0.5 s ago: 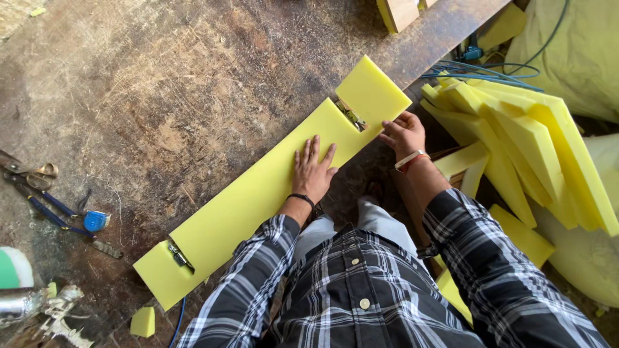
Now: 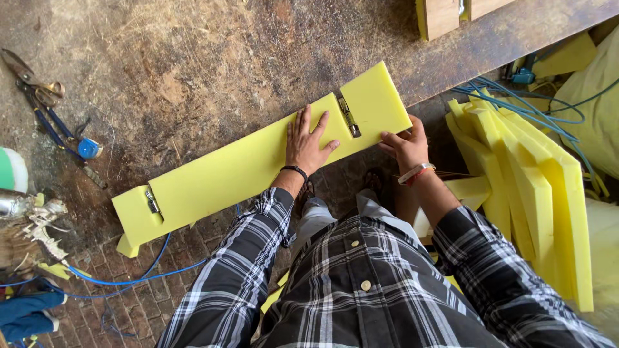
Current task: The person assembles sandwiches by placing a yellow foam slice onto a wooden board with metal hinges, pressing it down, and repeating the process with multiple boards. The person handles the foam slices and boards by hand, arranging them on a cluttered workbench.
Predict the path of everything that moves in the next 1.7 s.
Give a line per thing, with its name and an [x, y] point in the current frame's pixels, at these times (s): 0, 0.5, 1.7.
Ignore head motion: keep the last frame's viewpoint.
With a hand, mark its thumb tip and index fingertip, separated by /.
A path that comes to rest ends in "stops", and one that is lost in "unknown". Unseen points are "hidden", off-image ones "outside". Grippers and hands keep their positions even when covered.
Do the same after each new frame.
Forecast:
left hand: [336, 143]/[325, 111] [335, 143]/[325, 113] [352, 125]/[337, 89]

